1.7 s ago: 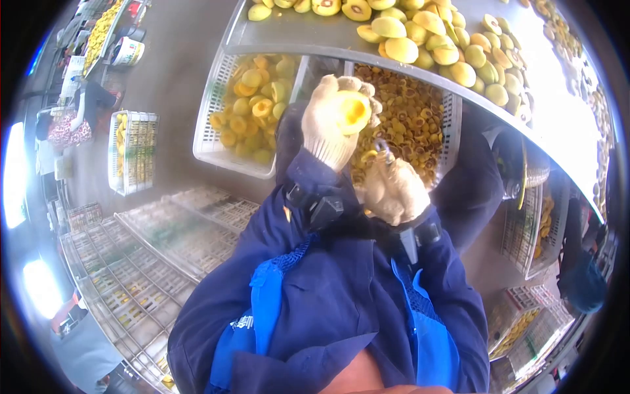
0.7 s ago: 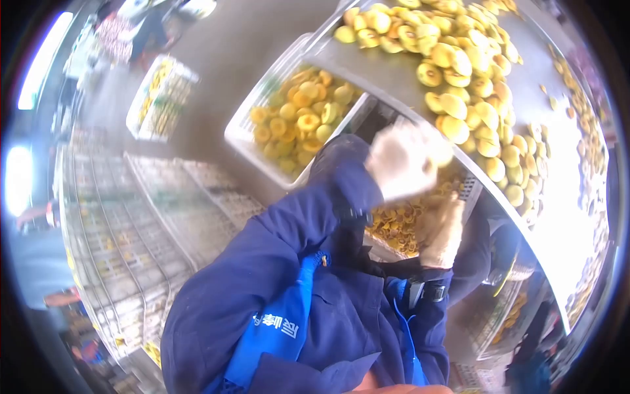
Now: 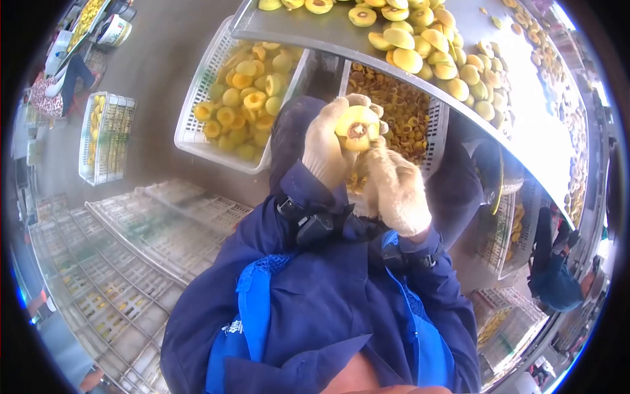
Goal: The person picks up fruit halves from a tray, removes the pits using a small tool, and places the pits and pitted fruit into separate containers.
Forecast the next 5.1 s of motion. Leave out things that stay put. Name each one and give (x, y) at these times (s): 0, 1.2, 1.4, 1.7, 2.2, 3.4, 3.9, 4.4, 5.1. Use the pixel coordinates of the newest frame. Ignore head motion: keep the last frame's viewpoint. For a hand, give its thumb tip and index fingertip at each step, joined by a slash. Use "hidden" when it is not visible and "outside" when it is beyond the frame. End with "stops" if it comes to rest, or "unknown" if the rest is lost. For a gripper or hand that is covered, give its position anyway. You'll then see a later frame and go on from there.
small metal pitting tool: (375, 145) (374, 149) (371, 152) (386, 152) (402, 153) (416, 108) (411, 127) (411, 128) (410, 154)
yellow peach half: (357, 128) (386, 140) (385, 143) (389, 159) hidden hidden hidden hidden hidden
yellow peach half: hidden hidden hidden hidden hidden (409, 114) (409, 118) (414, 120) (334, 93)
left hand: (341, 101)/(365, 104) (381, 112)/(389, 129) (384, 118)/(389, 136) (391, 141)/(394, 150) (323, 62)/(317, 47) (425, 102)/(425, 101) (415, 103)/(424, 110) (412, 105)/(421, 117) (336, 66)/(332, 58)
right hand: (378, 151)/(367, 161) (388, 157)/(364, 161) (383, 161)/(360, 164) (386, 171)/(364, 175) (403, 151)/(394, 178) (412, 137)/(403, 134) (414, 145)/(400, 151) (415, 143)/(401, 161) (411, 155)/(397, 179)

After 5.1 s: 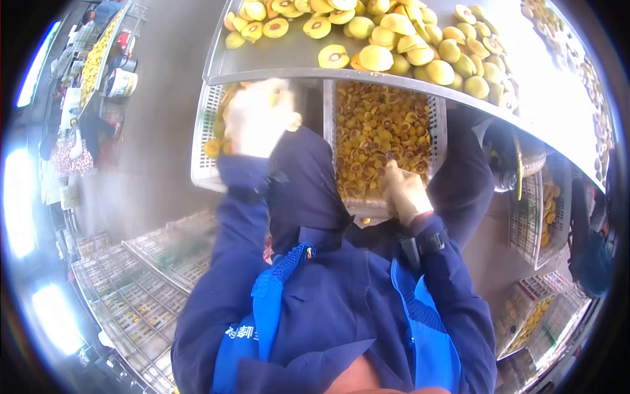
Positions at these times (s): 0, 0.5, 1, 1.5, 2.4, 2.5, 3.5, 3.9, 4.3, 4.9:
small metal pitting tool: (390, 161) (383, 157) (336, 135) (326, 155) (330, 146) (330, 146) (329, 147) (329, 148) (333, 166) (386, 159)
yellow peach half: (333, 56) (339, 53) (312, 144) (316, 152) (312, 142) (301, 155) (313, 148) (317, 147) (335, 156) hidden
left hand: (285, 96)/(281, 87) (338, 44)/(338, 37) (306, 105)/(331, 106) (321, 125)/(332, 116) (318, 126)/(327, 120) (311, 125)/(323, 121) (309, 130)/(324, 122) (312, 127)/(330, 124) (345, 135)/(357, 148) (259, 138)/(262, 130)
right hand: (390, 162)/(381, 189) (381, 159)/(376, 180) (337, 159)/(335, 169) (325, 177)/(323, 181) (331, 163)/(329, 188) (325, 169)/(326, 179) (328, 165)/(324, 181) (325, 166)/(322, 188) (345, 170)/(338, 194) (390, 163)/(382, 179)

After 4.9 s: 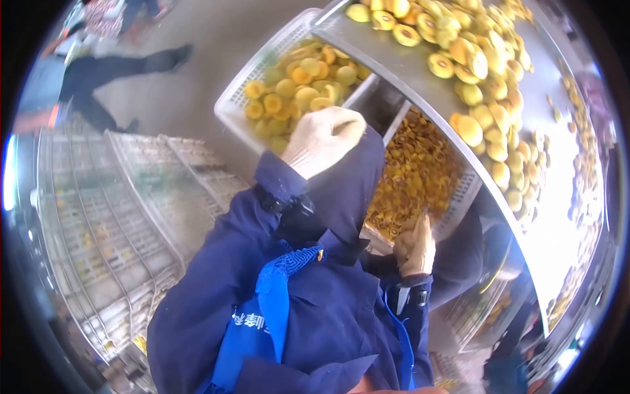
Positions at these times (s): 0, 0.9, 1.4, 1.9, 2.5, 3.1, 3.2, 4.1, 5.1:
left hand: (354, 129)/(359, 123) (282, 115)/(285, 112) (324, 64)/(326, 57) (321, 110)/(327, 103) (272, 113)/(274, 110) (256, 140)/(258, 141) (252, 134)/(255, 134) (252, 127)/(258, 127) (251, 134)/(259, 134)
right hand: (426, 216)/(412, 225) (396, 208)/(389, 211) (404, 217)/(400, 218) (385, 198)/(385, 199) (414, 208)/(400, 217) (403, 208)/(389, 218) (401, 210)/(389, 220) (409, 216)/(398, 226) (406, 203)/(392, 215)

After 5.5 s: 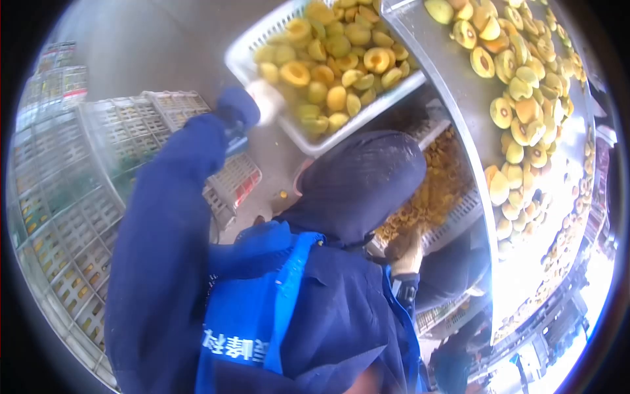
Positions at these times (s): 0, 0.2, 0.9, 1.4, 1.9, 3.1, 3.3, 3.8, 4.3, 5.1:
small metal pitting tool: hidden hidden hidden (439, 244) (466, 261) (443, 254) (437, 251) (444, 249) (446, 247) (475, 253)
white plastic crate of peach halves: (327, 67) (327, 69) (338, 70) (486, 284) stops
yellow peach half: (501, 112) (501, 112) (501, 112) (500, 126) (470, 267) (450, 256) (453, 264) (450, 201) hidden hidden
yellow peach half: hidden hidden hidden hidden (492, 162) (492, 162) (492, 162) (492, 162) (492, 162) (475, 258)
left hand: (274, 111)/(278, 108) (271, 115)/(275, 111) (275, 114)/(281, 112) (510, 134)/(501, 120) (492, 264)/(490, 261) (468, 258)/(459, 250) (468, 265)/(461, 260) (472, 203)/(462, 202) (482, 142)/(485, 114) (487, 239)/(493, 233)
right hand: (419, 225)/(403, 230) (418, 227)/(401, 232) (422, 229)/(401, 230) (434, 250)/(431, 244) (450, 278)/(450, 267) (446, 262)/(425, 267) (439, 259)/(429, 251) (445, 247)/(427, 250) (447, 250)/(427, 251) (454, 271)/(452, 259)

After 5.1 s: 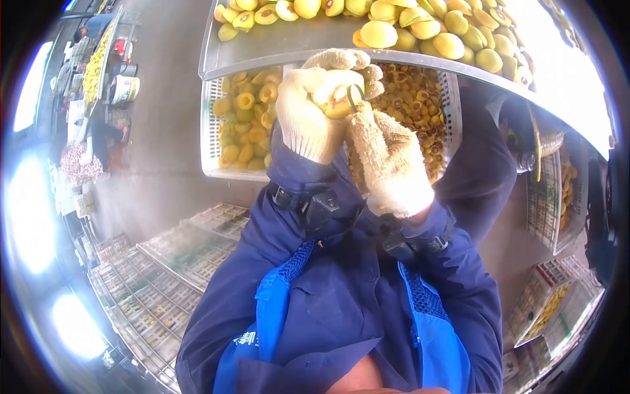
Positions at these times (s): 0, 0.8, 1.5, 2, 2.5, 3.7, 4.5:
small metal pitting tool: (354, 97) (360, 129) (410, 120) (335, 109) (334, 108) (366, 123) (370, 110)
yellow peach half: (340, 99) (371, 117) hidden hidden hidden hidden hidden
yellow peach half: hidden hidden hidden (303, 70) (333, 104) (363, 107) hidden
yellow peach half: hidden hidden hidden (271, 31) (271, 31) (271, 31) (288, 29)
left hand: (316, 78)/(344, 65) (360, 88)/(378, 102) (283, 17)/(273, 11) (273, 37)/(300, 33) (304, 78)/(339, 78) (343, 80)/(370, 92) (290, 25)/(289, 25)
right hand: (353, 133)/(346, 127) (367, 141)/(359, 149) (409, 130)/(404, 147) (337, 134)/(332, 127) (333, 143)/(334, 142) (379, 121)/(357, 129) (374, 116)/(374, 141)

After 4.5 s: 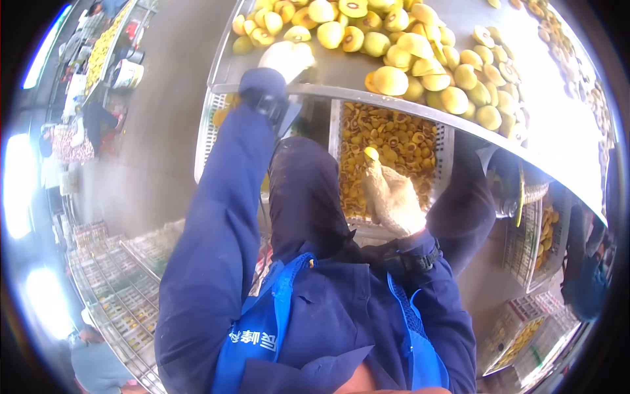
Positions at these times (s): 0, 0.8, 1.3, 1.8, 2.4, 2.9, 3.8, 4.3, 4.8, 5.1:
small metal pitting tool: (371, 158) (345, 143) (350, 150) (348, 153) (368, 168) (396, 187) (350, 135) (351, 145) (369, 158) (372, 158)
yellow peach half: (305, 59) (346, 145) (347, 148) (349, 156) (376, 167) (348, 149) hidden hidden hidden hidden
yellow peach half: (297, 35) (297, 35) (297, 35) (297, 35) (297, 35) (297, 35) (339, 122) (344, 142) (370, 149) (376, 147)
left hand: (308, 55)/(306, 53) (349, 129)/(362, 132) (355, 127)/(366, 135) (360, 138)/(368, 143) (372, 132)/(385, 155) (336, 123)/(351, 123) (326, 91)/(351, 94) (342, 127)/(358, 126) (364, 109)/(381, 138) (372, 116)/(387, 136)
right hand: (375, 164)/(370, 185) (344, 170)/(339, 167) (348, 170)/(348, 193) (354, 174)/(348, 191) (382, 177)/(363, 185) (399, 189)/(395, 201) (350, 170)/(344, 161) (343, 186)/(339, 170) (376, 166)/(359, 188) (387, 164)/(360, 172)

